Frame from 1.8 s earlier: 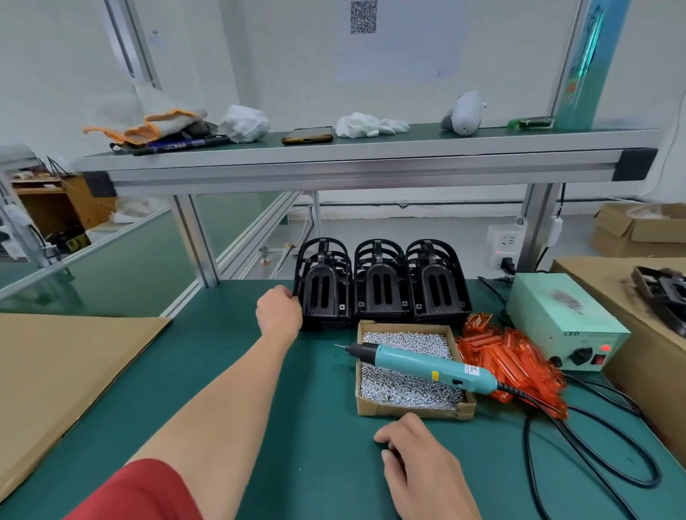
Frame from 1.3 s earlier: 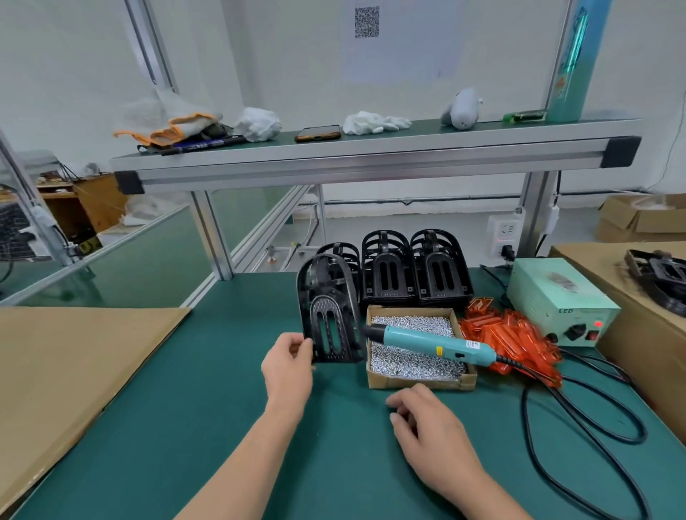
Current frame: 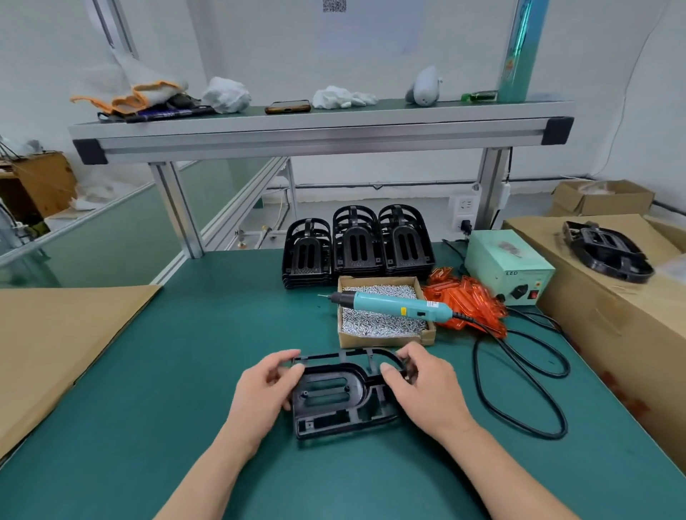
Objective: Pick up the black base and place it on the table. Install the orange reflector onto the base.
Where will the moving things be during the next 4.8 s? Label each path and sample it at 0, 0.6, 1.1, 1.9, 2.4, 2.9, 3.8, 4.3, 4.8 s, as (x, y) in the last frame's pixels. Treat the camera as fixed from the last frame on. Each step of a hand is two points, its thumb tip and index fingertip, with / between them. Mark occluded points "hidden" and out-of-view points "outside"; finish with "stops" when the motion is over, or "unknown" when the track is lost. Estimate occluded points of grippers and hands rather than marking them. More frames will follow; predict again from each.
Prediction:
black plastic base: (348, 392) (365, 397) (373, 401) stops
orange reflector: hidden hidden (495, 296) (408, 306) (368, 334) (360, 343) (350, 334) (346, 338) (354, 354)
left hand: (298, 366)/(302, 354) (313, 368)/(314, 350) (315, 371)/(324, 357) (321, 377)/(328, 361) (323, 376)/(317, 344) (357, 365)/(351, 332) (358, 361)/(339, 343) (354, 364)/(337, 346) (334, 361)/(347, 322)
right hand: (384, 365)/(395, 369) (484, 311)/(496, 302) (490, 296)/(499, 281) (422, 321)/(412, 302) (395, 337)/(381, 325) (392, 342)/(373, 325) (371, 336)/(371, 328) (365, 336)/(368, 331) (354, 342)/(345, 338)

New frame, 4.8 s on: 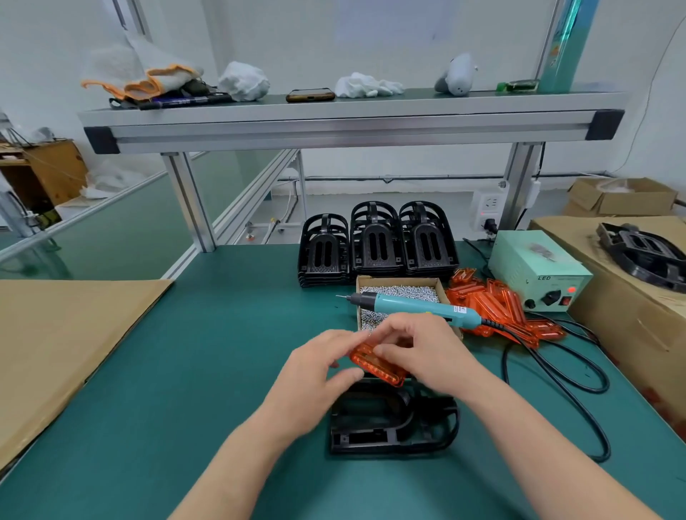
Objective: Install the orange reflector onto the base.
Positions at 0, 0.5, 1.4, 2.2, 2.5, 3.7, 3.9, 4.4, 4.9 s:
black plastic base: (392, 414) (392, 414) (394, 420) (393, 428) (392, 430) (396, 436) (394, 437) (392, 417) (396, 417)
orange reflector: (378, 363) (364, 397) (363, 414) (368, 423) (366, 428) (370, 434) (368, 435) (365, 413) (372, 418)
left hand: (357, 370)/(371, 329) (352, 415)/(349, 385) (339, 415)/(348, 400) (347, 428)/(351, 414) (341, 418)/(347, 420) (348, 445)/(351, 436) (344, 445)/(355, 430) (366, 469)/(356, 384) (367, 469)/(361, 388)
right hand: (378, 350)/(368, 346) (377, 386)/(380, 385) (376, 407)/(380, 411) (383, 408)/(383, 413) (383, 413)/(384, 416) (382, 418)/(383, 420) (382, 420)/(384, 423) (377, 399)/(377, 405) (383, 401)/(387, 409)

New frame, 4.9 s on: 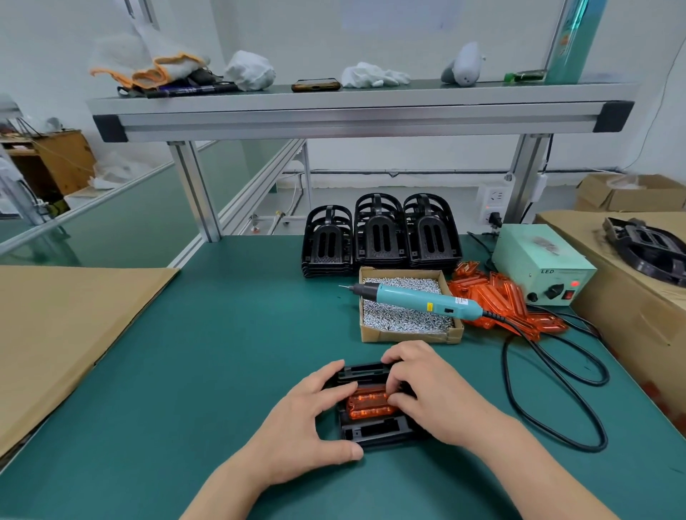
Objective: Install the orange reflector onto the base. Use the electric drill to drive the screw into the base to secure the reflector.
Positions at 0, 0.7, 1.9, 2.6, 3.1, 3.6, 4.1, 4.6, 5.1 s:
black plastic base: (394, 404) (400, 407) (407, 414) stops
teal electric screwdriver: (416, 300) (416, 300) (481, 285) (493, 281) (479, 279) (478, 280) (478, 287) (484, 288) (482, 291)
cardboard box of screws: (408, 306) (408, 306) (406, 325) stops
small silver screw: hidden hidden hidden hidden (371, 339) (375, 353) (376, 356) (378, 356) (382, 356)
left hand: (365, 452)/(361, 376) (366, 456)/(369, 381) (372, 349)/(370, 358) (379, 321)/(380, 327) (368, 335)/(372, 346) (380, 354)/(375, 356) (377, 366)/(380, 355) (385, 368)/(382, 357) (386, 367)/(384, 357)
right hand: (383, 389)/(386, 396) (422, 280)/(415, 294) (478, 245)/(480, 258) (482, 242)/(487, 257) (469, 240)/(472, 253) (468, 241)/(468, 255) (466, 247)/(466, 260) (472, 248)/(472, 262) (470, 252)/(472, 263)

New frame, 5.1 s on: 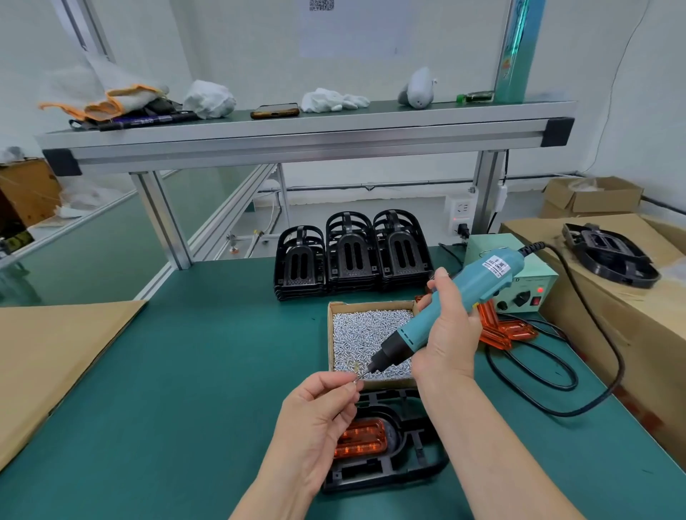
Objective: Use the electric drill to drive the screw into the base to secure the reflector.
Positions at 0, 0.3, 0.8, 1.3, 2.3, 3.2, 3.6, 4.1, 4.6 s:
teal electric screwdriver: (448, 308) (439, 309) (438, 308) (454, 312) (417, 322) (469, 298) (475, 317) (461, 319) (451, 308)
small silver screw: (358, 378) (351, 381) (356, 383) (383, 415) (381, 429) stops
left hand: (358, 392)/(356, 381) (349, 393)/(349, 384) (353, 390)/(354, 382) (355, 437)/(361, 427) (360, 442)/(368, 441) (361, 416)/(367, 420) (377, 357)/(385, 357) (372, 341)/(365, 350) (347, 369)/(350, 364)
right hand: (434, 269)/(437, 280) (425, 272)/(430, 282) (425, 276)/(429, 285) (425, 290)/(431, 302) (382, 313)/(389, 332) (444, 271)/(450, 281) (463, 283)/(465, 294) (449, 286)/(452, 295) (434, 278)/(438, 287)

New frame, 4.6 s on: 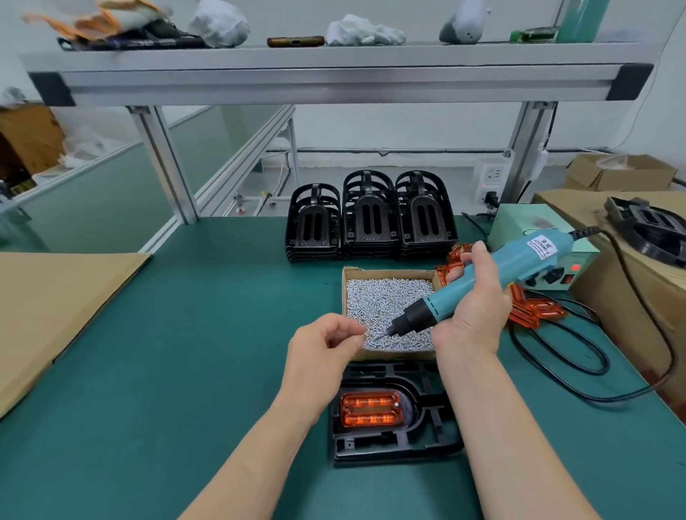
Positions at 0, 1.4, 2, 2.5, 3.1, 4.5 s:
teal electric screwdriver: (482, 280) (466, 282) (420, 291) (398, 295) (375, 296) (416, 296)
small silver screw: (364, 335) (360, 350) hidden hidden hidden (343, 409)
left hand: (362, 337)/(366, 333) (358, 357)/(359, 333) (368, 465)/(338, 341) (365, 461)/(328, 334) (365, 454)/(330, 335) (364, 462)/(332, 340)
right hand: (468, 245)/(469, 256) (448, 246)/(450, 259) (383, 268)/(389, 287) (358, 279)/(364, 297) (334, 289)/(351, 318) (413, 285)/(417, 289)

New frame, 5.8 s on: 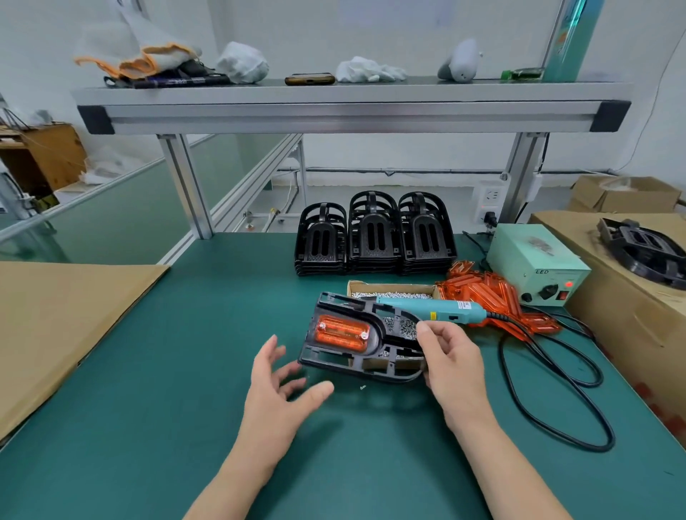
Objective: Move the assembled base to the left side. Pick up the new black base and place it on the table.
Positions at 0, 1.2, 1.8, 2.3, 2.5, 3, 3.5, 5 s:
black plastic base: (367, 338) (227, 303) (217, 299) (209, 284) (204, 277) (200, 271) stops
black plastic base: (322, 235) (322, 235) (322, 235) (322, 235) (322, 235) (322, 235) (322, 235) (319, 266)
orange reflector: (342, 332) (207, 302) (198, 298) (190, 282) (188, 276) (186, 268) stops
small silver screw: (364, 336) (228, 299) (220, 295) (210, 281) hidden hidden hidden hidden
small silver screw: (323, 325) (185, 301) (178, 296) (171, 279) hidden hidden hidden hidden
left hand: (335, 386)/(286, 337) (222, 318)/(231, 323) (214, 314)/(222, 318) (205, 300)/(212, 301) (199, 290)/(206, 291) (189, 276)/(192, 276) (233, 267)/(237, 280) (272, 283)/(275, 291)
right hand: (418, 323)/(413, 329) (366, 387)/(354, 388) (357, 383)/(343, 374) (282, 327)/(282, 335) (285, 329)/(284, 337) (282, 328)/(283, 336) (285, 324)/(285, 332) (386, 327)/(376, 328)

